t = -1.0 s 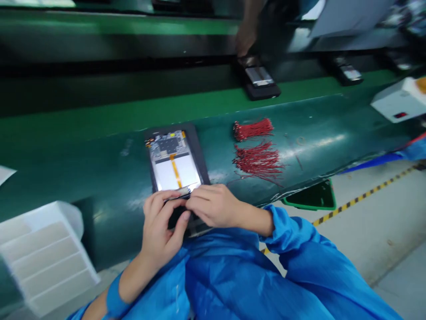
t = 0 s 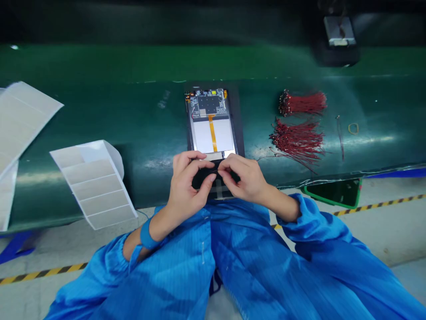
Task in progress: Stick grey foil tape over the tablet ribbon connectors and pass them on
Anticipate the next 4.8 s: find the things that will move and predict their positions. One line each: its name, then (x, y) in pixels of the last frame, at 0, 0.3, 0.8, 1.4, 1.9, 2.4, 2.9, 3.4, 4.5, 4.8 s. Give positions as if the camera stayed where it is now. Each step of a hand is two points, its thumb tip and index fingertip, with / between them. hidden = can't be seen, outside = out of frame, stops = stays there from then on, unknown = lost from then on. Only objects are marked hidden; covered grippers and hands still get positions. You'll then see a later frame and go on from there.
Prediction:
short curled sheet of grey foil tape strips: (95, 185) (95, 185) (95, 185) (95, 185) (95, 185) (95, 185) (95, 185) (95, 185) outside (50, 174)
left hand: (211, 174)/(212, 169) (203, 174)/(205, 168) (211, 173)/(214, 167) (222, 163)/(221, 165) (212, 172)/(214, 164) (215, 175)/(224, 166) (218, 173)/(225, 166) (217, 185)/(222, 168) (71, 172)/outside (98, 169)/(65, 145)
right hand: (223, 173)/(220, 176) (231, 166)/(229, 171) (233, 164)/(233, 168) (229, 163)/(232, 167) (232, 165)/(232, 169) (232, 167)/(233, 170) (231, 167)/(232, 169) (239, 162)/(238, 163) (75, 120)/(84, 131) (177, 111)/(176, 110)

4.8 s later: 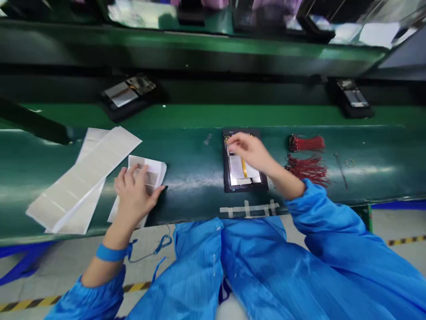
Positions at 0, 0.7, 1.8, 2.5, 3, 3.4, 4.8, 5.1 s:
open tablet on black foam pad: (244, 163) (244, 163) (244, 163) (244, 163) (240, 157) (241, 131) (271, 105) (271, 105)
open tablet on black foam pad: (130, 92) (130, 92) (130, 92) (130, 92) (130, 92) (130, 92) (192, 88) (222, 151)
left hand: (163, 185)/(149, 167) (223, 136)/(220, 140) (221, 136)/(221, 137) (178, 138)/(174, 143) (231, 176)/(223, 159) (233, 150)/(220, 129) (190, 89)/(180, 93) (229, 171)/(223, 154)
right hand: (228, 148)/(226, 147) (272, 152)/(268, 153) (272, 155)/(270, 157) (277, 158)/(274, 160) (260, 168)/(260, 161) (262, 134)/(268, 132) (218, 99)/(218, 98) (317, 150)/(317, 151)

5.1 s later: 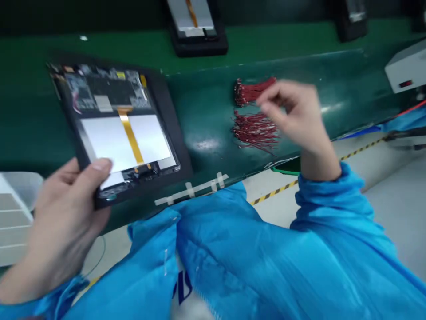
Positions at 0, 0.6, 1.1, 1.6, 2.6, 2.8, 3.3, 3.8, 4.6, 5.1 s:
open tablet on black foam pad: (120, 129) (150, 139) stops
short curled sheet of grey foil tape strips: (13, 218) (13, 218) (13, 218) (13, 218) (13, 218) (13, 218) (13, 218) (2, 229) (57, 234) (67, 228)
left hand: (118, 169)/(112, 138) (183, 171)/(180, 172) (189, 180)/(187, 182) (163, 183)/(167, 172) (163, 190)/(174, 179) (164, 188)/(177, 178) (143, 191)/(152, 177) outside outside (34, 212)/outside
right hand: (257, 105)/(255, 107) (214, 160)/(213, 164) (188, 177)/(189, 180) (192, 167)/(193, 172) (182, 175)/(186, 177) (182, 175)/(187, 178) (188, 167)/(178, 164) outside outside outside

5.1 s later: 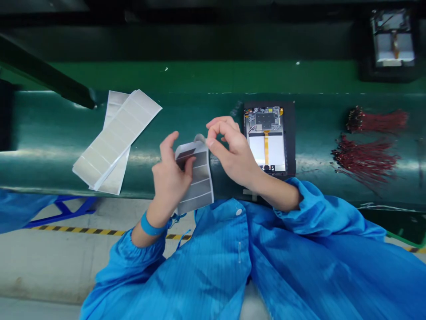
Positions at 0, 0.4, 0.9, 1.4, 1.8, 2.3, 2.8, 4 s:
short curled sheet of grey foil tape strips: (194, 178) (170, 152) stops
grey foil tape strip: (201, 140) (291, 135) (267, 168) stops
right hand: (206, 141)/(208, 147) (295, 129)/(301, 137) (275, 166)/(278, 169) (272, 168)/(272, 169) (273, 168)/(273, 169) (279, 170)/(272, 165) (282, 181)/(275, 170) (289, 177)/(290, 170)

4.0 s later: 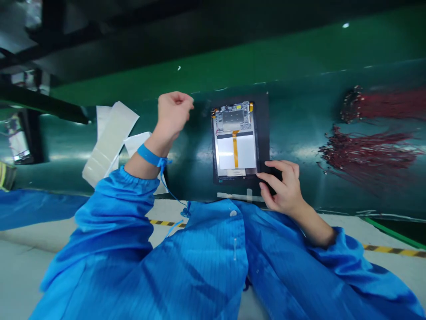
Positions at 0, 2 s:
left hand: (184, 101)/(187, 104) (118, 139)/(121, 135)

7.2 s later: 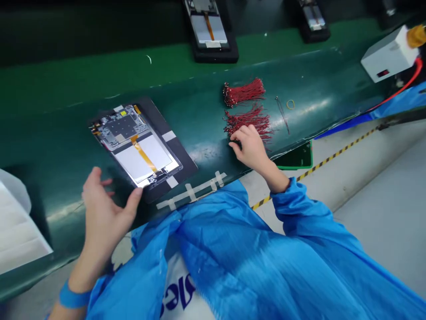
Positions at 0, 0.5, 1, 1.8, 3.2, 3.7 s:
short curled sheet of grey foil tape strips: (17, 227) (17, 227) (17, 227) (17, 227) (17, 227) (27, 227)
left hand: (145, 188)/(104, 162) (175, 166)/(176, 157) (172, 168)/(171, 169) (158, 186)/(159, 177) (2, 201)/outside outside
right hand: (232, 143)/(231, 143) (205, 154)/(208, 159) (180, 166)/(180, 169) (183, 169)/(184, 172) (171, 147)/(170, 150) (14, 210)/outside

